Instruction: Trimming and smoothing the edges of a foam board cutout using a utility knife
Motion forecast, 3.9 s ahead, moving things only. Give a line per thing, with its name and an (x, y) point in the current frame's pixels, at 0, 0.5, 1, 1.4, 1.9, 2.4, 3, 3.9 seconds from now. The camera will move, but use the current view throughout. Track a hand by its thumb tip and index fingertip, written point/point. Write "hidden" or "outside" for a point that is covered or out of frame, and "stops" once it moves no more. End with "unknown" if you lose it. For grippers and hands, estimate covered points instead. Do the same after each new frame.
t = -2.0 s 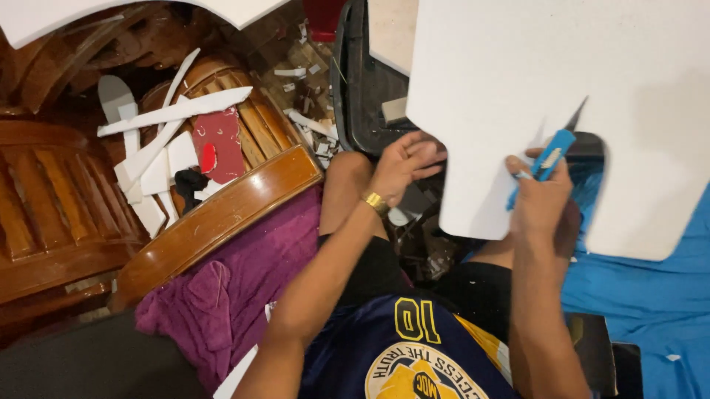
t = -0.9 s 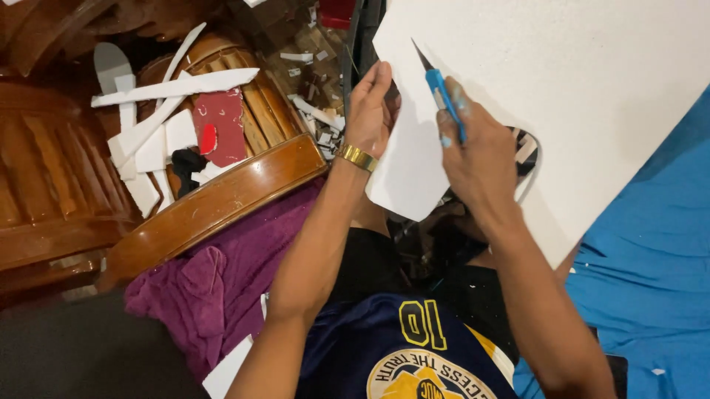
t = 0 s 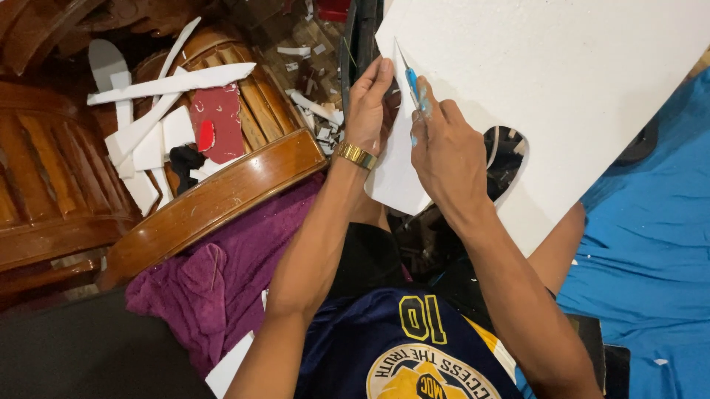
blue utility knife: (415, 86) (415, 87) (417, 90) (418, 92) (427, 98) (429, 105) (435, 105) (443, 120)
left hand: (386, 66)/(389, 55) (389, 67)/(390, 56) (390, 68)/(394, 55) (390, 67)/(394, 56) (390, 69)/(391, 58) (387, 69)/(393, 59) (389, 68)/(392, 57) (395, 68)/(402, 64)
right hand: (422, 120)/(421, 77) (420, 120)/(422, 77) (425, 127)/(425, 83) (428, 128)/(427, 84) (439, 132)/(435, 89) (442, 140)/(438, 97) (445, 141)/(445, 99) (443, 155)/(454, 117)

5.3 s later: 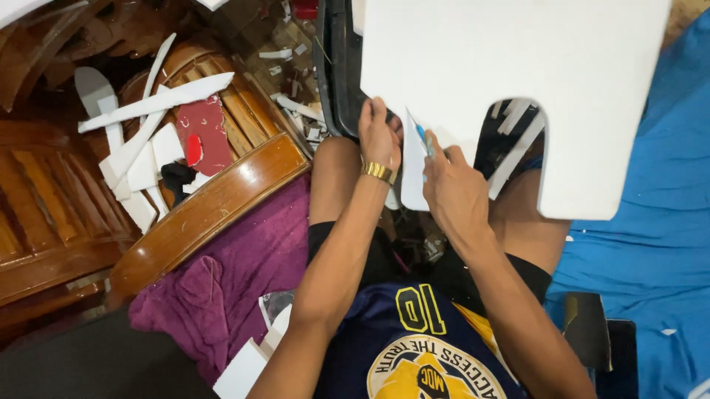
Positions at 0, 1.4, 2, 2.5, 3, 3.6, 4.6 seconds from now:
large white foam board cutout: (516, 42) (487, 78) (489, 83) (488, 86) (486, 89) (488, 92) (485, 95)
blue utility knife: (424, 139) (421, 164) (423, 169) (423, 177) (421, 189) (423, 203) (421, 218)
left hand: (375, 99)/(373, 96) (406, 171)/(406, 163) (410, 169)/(409, 163) (412, 167)/(410, 162) (411, 165)/(411, 161) (412, 165)/(410, 162) (408, 160)/(406, 158)
right hand: (431, 164)/(429, 132) (425, 180)/(426, 159) (427, 187)/(429, 166) (423, 199)/(428, 175) (421, 214)/(426, 187) (421, 229)/(428, 201) (420, 245)/(427, 215)

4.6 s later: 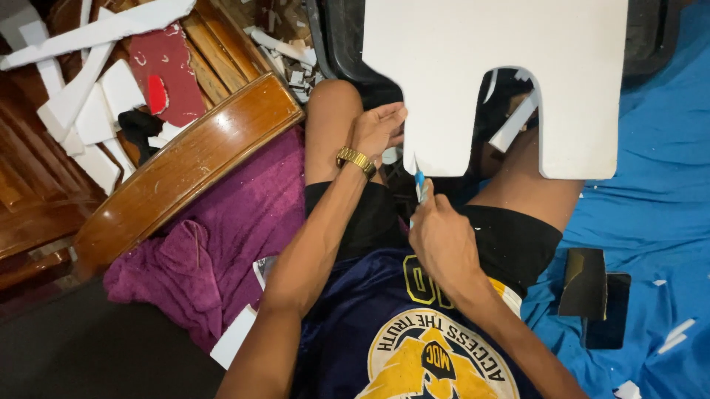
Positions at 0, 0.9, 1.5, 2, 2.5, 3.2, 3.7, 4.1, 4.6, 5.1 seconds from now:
large white foam board cutout: (498, 31) (490, 21) (491, 13) (489, 9) (485, 6) (482, 3) (484, 5) (484, 10) stops
blue utility knife: (422, 184) (407, 178) (419, 177) (415, 178) (417, 177) (436, 165) (443, 161) (452, 161) (461, 160) (470, 155)
left hand: (403, 111)/(399, 108) (392, 152)/(393, 149) (387, 151)/(390, 148) (386, 151)/(388, 147) (385, 149)/(386, 146) (385, 152)/(389, 146) stops
right hand: (421, 214)/(428, 180) (415, 208)/(415, 174) (436, 201)/(427, 171) (432, 203)/(422, 172) (440, 201)/(433, 177) (466, 196)/(433, 152) (473, 177)/(451, 160) (482, 176)/(453, 152) (494, 174)/(461, 151) (511, 167)/(473, 145)

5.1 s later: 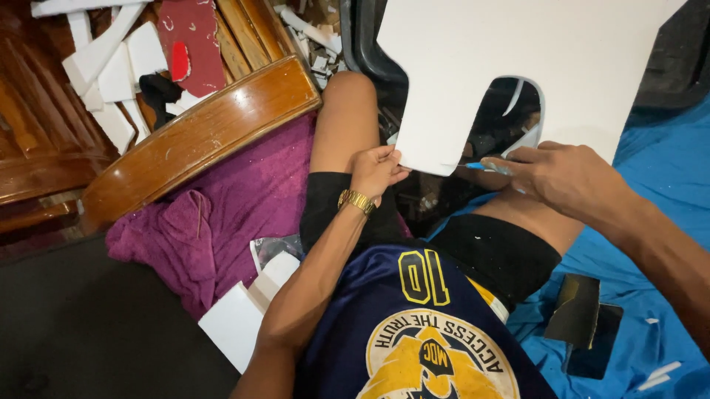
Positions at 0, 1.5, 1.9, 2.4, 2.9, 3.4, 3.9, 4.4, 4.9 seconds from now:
large white foam board cutout: (521, 33) (528, 47) (525, 54) (527, 53) (524, 53) (526, 56) (526, 59) (524, 65) (524, 68)
blue utility knife: (487, 167) (511, 122) (505, 124) (508, 124) (503, 123) (502, 131) (500, 141) (499, 153) (497, 169)
left hand: (398, 155)/(401, 151) (461, 133)/(450, 126) stops
right hand: (526, 183)/(491, 158) (510, 145)/(521, 122) (503, 145)/(513, 129) (503, 144)/(516, 123) (493, 146)/(512, 123) (495, 154)/(508, 135) (494, 163)/(507, 139) (495, 174)/(504, 155) (494, 193)/(505, 172)

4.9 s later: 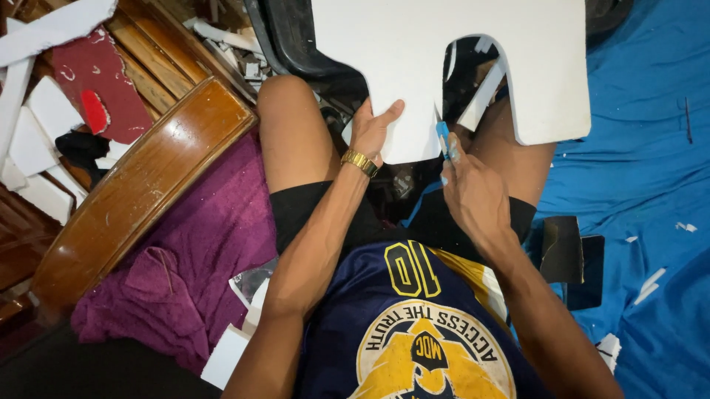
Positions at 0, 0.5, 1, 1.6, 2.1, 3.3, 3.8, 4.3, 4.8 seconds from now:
large white foam board cutout: (450, 18) (449, 20) (451, 22) (448, 26) (446, 24) outside outside outside outside
blue utility knife: (444, 139) (445, 150) (449, 163) (448, 176) (448, 179) (605, 91) (559, 127) (588, 130) (613, 126)
left hand: (404, 102)/(394, 99) (403, 101)/(392, 100) (407, 104)/(396, 102) (411, 107)/(400, 106) (412, 109)/(401, 109) (324, 120)/(321, 90) (318, 122)/(310, 87) (338, 135)/(336, 98) (293, 53)/(292, 24)
right hand: (446, 165)/(453, 139) (443, 179)/(453, 156) (448, 195)/(457, 158) (441, 200)/(449, 187) (440, 201)/(447, 189) (577, 110)/(571, 112) (531, 143)/(539, 132) (561, 135)/(572, 121) (587, 134)/(596, 129)

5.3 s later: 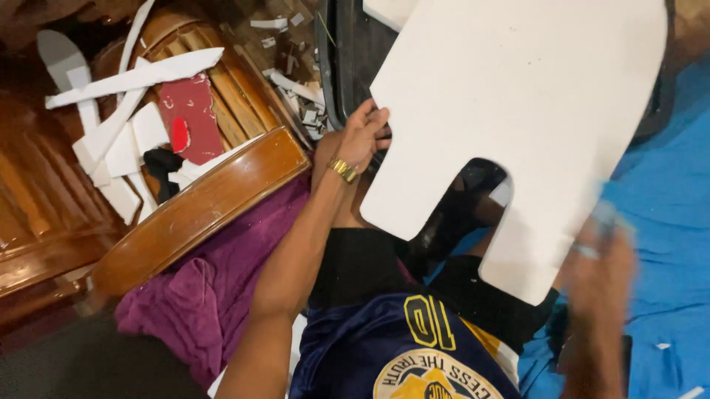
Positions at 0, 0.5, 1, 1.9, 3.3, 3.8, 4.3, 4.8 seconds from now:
large white foam board cutout: (521, 89) (536, 86) (540, 86) (538, 89) (532, 98) stops
blue utility knife: (605, 216) (417, 120) (416, 120) (420, 118) (424, 121) (425, 124) (425, 127) (424, 133)
right hand: (591, 222)/(585, 226) (419, 127)/(420, 110) (418, 125)/(420, 112) (424, 124)/(425, 112) (429, 126)/(429, 116) (430, 131)/(430, 122) (430, 136)/(430, 125) (429, 140)/(431, 134)

